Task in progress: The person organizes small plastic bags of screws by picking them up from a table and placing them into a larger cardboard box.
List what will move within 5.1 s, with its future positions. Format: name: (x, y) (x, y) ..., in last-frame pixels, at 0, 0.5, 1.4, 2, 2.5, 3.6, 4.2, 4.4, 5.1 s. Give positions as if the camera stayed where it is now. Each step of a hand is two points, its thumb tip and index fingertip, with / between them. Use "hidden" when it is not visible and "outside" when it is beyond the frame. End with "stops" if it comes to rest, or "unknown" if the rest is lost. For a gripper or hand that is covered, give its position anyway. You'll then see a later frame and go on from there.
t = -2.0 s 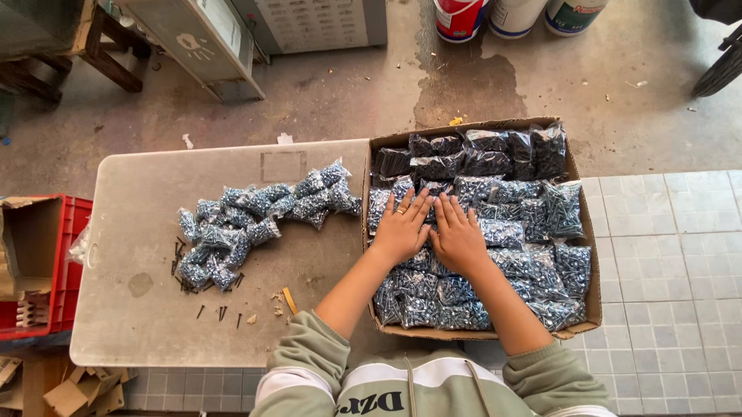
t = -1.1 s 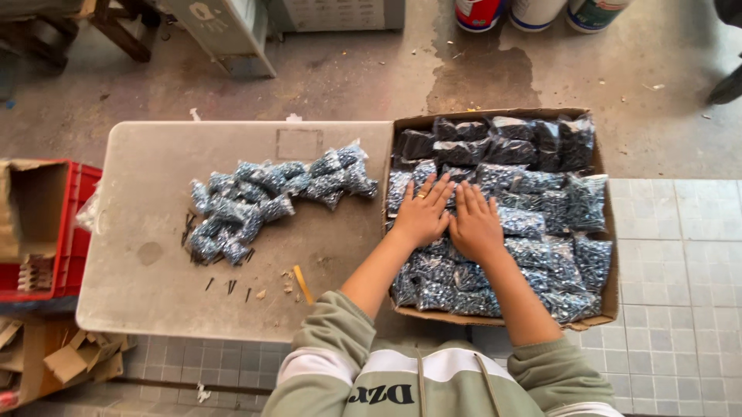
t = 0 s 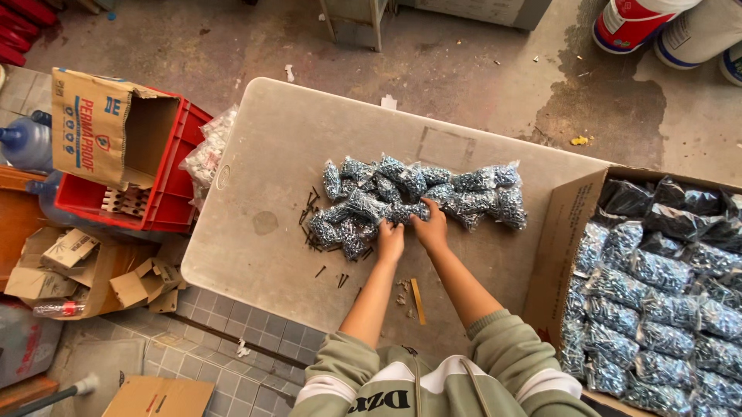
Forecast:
bag of silver screws: (408, 212) (418, 253) (554, 292) (719, 276) (702, 275) (718, 287) stops
bag of black screws: hidden (417, 214) (417, 214) (417, 214) (417, 214) (417, 214) (419, 223) (419, 229) (461, 263)
left hand: (407, 217)/(386, 211) (419, 247)/(399, 243) (565, 314)/(544, 283) outside outside (445, 232)/(439, 224) (422, 213)/(417, 220) (428, 223)/(420, 227) (465, 257)/(461, 251)
right hand: (407, 213)/(419, 192) (409, 261)/(416, 243) (584, 321)/(610, 299) outside (722, 310)/(738, 283) (467, 243)/(467, 232) (408, 206)/(414, 206) (407, 213)/(414, 212) (480, 280)/(487, 261)

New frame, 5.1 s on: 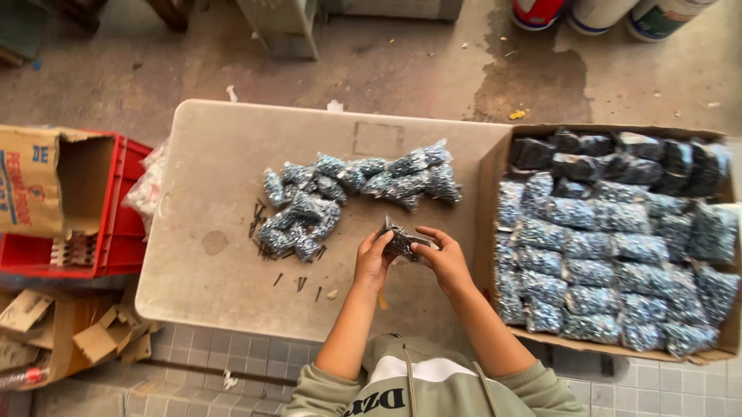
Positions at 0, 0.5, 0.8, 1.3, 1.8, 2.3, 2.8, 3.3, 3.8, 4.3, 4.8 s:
bag of black screws: (401, 242) (524, 195) (537, 150) (530, 153) (532, 146) (534, 144) (539, 150) (543, 145) stops
bag of silver screws: (407, 185) (407, 185) (407, 185) (407, 185) (407, 185) (407, 185) (407, 185) (424, 180) (409, 190) (402, 191) (490, 197)
left hand: (396, 233)/(393, 229) (518, 200)/(502, 189) (542, 147)/(521, 138) (527, 159)/(524, 133) (528, 148)/(532, 130) (535, 144)/(538, 127) (537, 148)/(536, 118) (436, 178)/(429, 165) (424, 193)/(406, 183) (406, 194)/(388, 178) (499, 204)/(482, 188)
right hand: (414, 252)/(420, 234) (551, 212)/(561, 189) (562, 171)/(577, 130) (564, 160)/(568, 139) (558, 146)/(558, 132) (558, 141)/(562, 131) (573, 155)/(579, 137) (441, 175)/(446, 164) (410, 170)/(417, 184) (396, 183)/(417, 172) (505, 200)/(521, 193)

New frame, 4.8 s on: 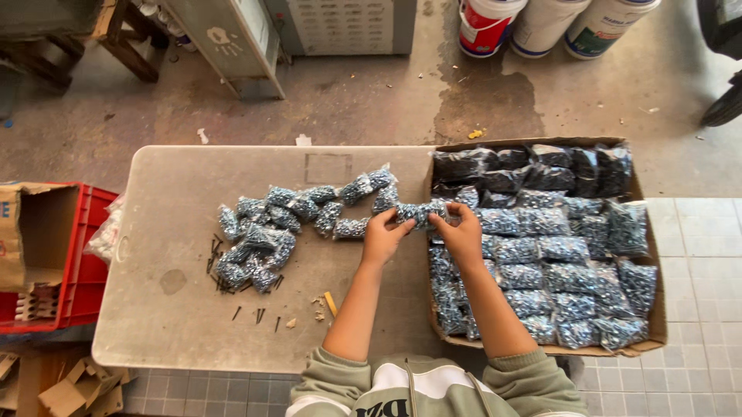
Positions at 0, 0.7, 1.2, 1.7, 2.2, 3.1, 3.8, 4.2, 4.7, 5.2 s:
bag of silver screws: (421, 213) (457, 185) stops
bag of silver screws: (385, 199) (385, 199) (385, 199) (385, 199) (395, 207) (388, 216) (343, 255) (406, 235) (500, 194) (499, 198)
left hand: (421, 219)/(407, 205) (447, 187)/(455, 179) (453, 198)/(455, 183) (456, 202)/(466, 181) (394, 203)/(398, 191) (393, 202)/(384, 200) (341, 258)/(330, 242) (414, 249)/(398, 231) (518, 211)/(495, 176) (499, 204)/(507, 196)
right hand: (427, 215)/(444, 207) (477, 207)/(469, 180) (478, 209)/(467, 180) (469, 216)/(461, 187) (390, 208)/(387, 198) (377, 203)/(396, 205) (334, 248)/(344, 250) (411, 238)/(416, 236) (520, 204)/(523, 185) (523, 227)/(509, 197)

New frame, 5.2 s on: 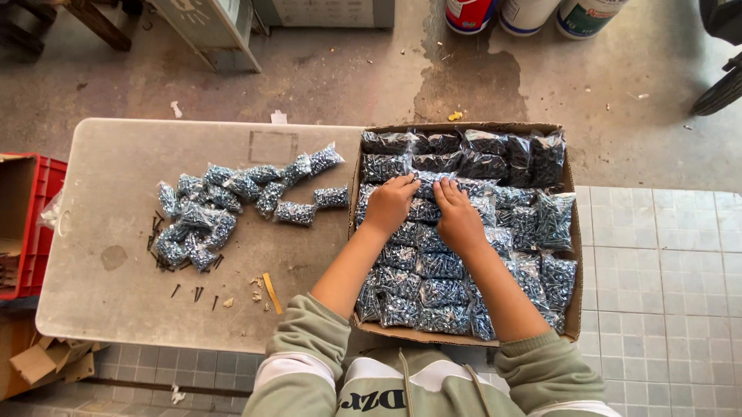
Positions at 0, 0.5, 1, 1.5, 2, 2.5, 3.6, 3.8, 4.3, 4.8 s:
bag of silver screws: (294, 213) (294, 213) (294, 213) (294, 213) (299, 216) (309, 218) (297, 282) (317, 286) (417, 266) (474, 188)
left hand: (418, 191)/(426, 182) (417, 193)/(424, 186) (416, 189)/(424, 181) (397, 206)/(408, 184) (274, 224)/(272, 210) (274, 214)/(269, 213) (265, 293)/(264, 276) (283, 298)/(286, 278) (394, 276)/(384, 253) (471, 201)/(461, 172)
right hand: (446, 215)/(432, 184) (445, 215)/(432, 184) (444, 212)/(432, 181) (419, 219)/(409, 190) (273, 227)/(282, 207) (287, 215)/(314, 210) (281, 288)/(291, 277) (310, 296)/(320, 283) (432, 279)/(447, 254) (490, 199)/(502, 171)

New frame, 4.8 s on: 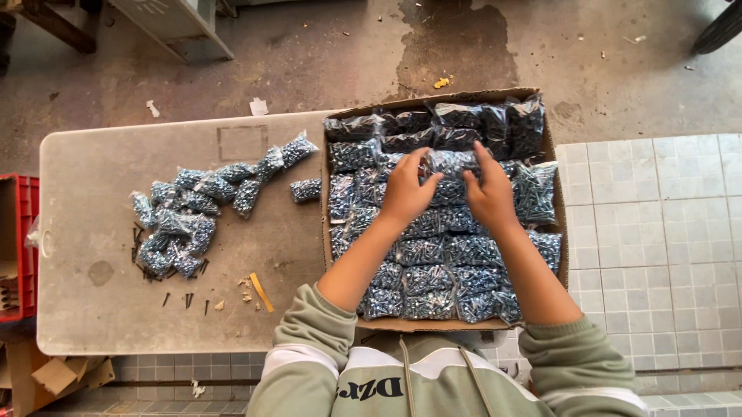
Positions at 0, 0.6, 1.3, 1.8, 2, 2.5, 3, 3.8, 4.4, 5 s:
bag of silver screws: (306, 190) (306, 190) (306, 190) (307, 187) (305, 191) (327, 198) (274, 240) (375, 241) (504, 201) (495, 189)
left hand: (444, 181)/(431, 151) (433, 180)/(450, 157) (434, 180)/(453, 156) (278, 192)/(280, 180) (264, 197)/(262, 188) (296, 191)/(285, 184) (234, 231)/(235, 222) (367, 262)/(357, 234) (510, 206)/(496, 183) (521, 174)/(528, 160)
right hand: (466, 175)/(475, 145) (466, 193)/(456, 162) (467, 195)/(462, 157) (277, 195)/(270, 177) (265, 195)/(273, 170) (299, 191)/(321, 185) (243, 236)/(267, 225) (371, 269)/(381, 252) (512, 230)/(532, 212) (497, 214)/(505, 203)

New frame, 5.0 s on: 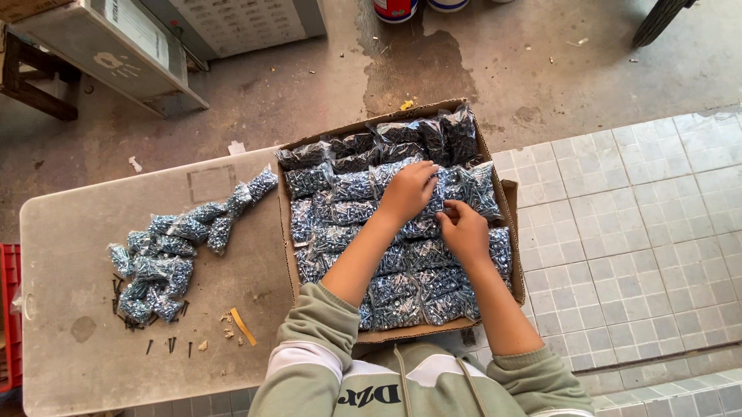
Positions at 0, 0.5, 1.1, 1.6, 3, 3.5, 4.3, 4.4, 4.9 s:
bag of silver screws: (219, 234) (219, 234) (219, 234) (219, 234) (236, 262) (228, 273) (326, 257) (347, 250) (451, 201)
left hand: (444, 177)/(448, 164) (434, 197)/(439, 169) (436, 200)/(439, 169) (377, 231)/(376, 197) (204, 259)/(208, 254) (199, 291)/(191, 268) (311, 285)/(307, 273) (340, 278)/(337, 266) (454, 230)/(427, 200)
right hand: (437, 218)/(444, 206) (439, 216)/(428, 187) (438, 211)/(427, 186) (383, 239)/(370, 214) (190, 264)/(211, 259) (192, 291)/(201, 266) (314, 294)/(322, 262) (346, 289)/(354, 258) (462, 232)/(467, 209)

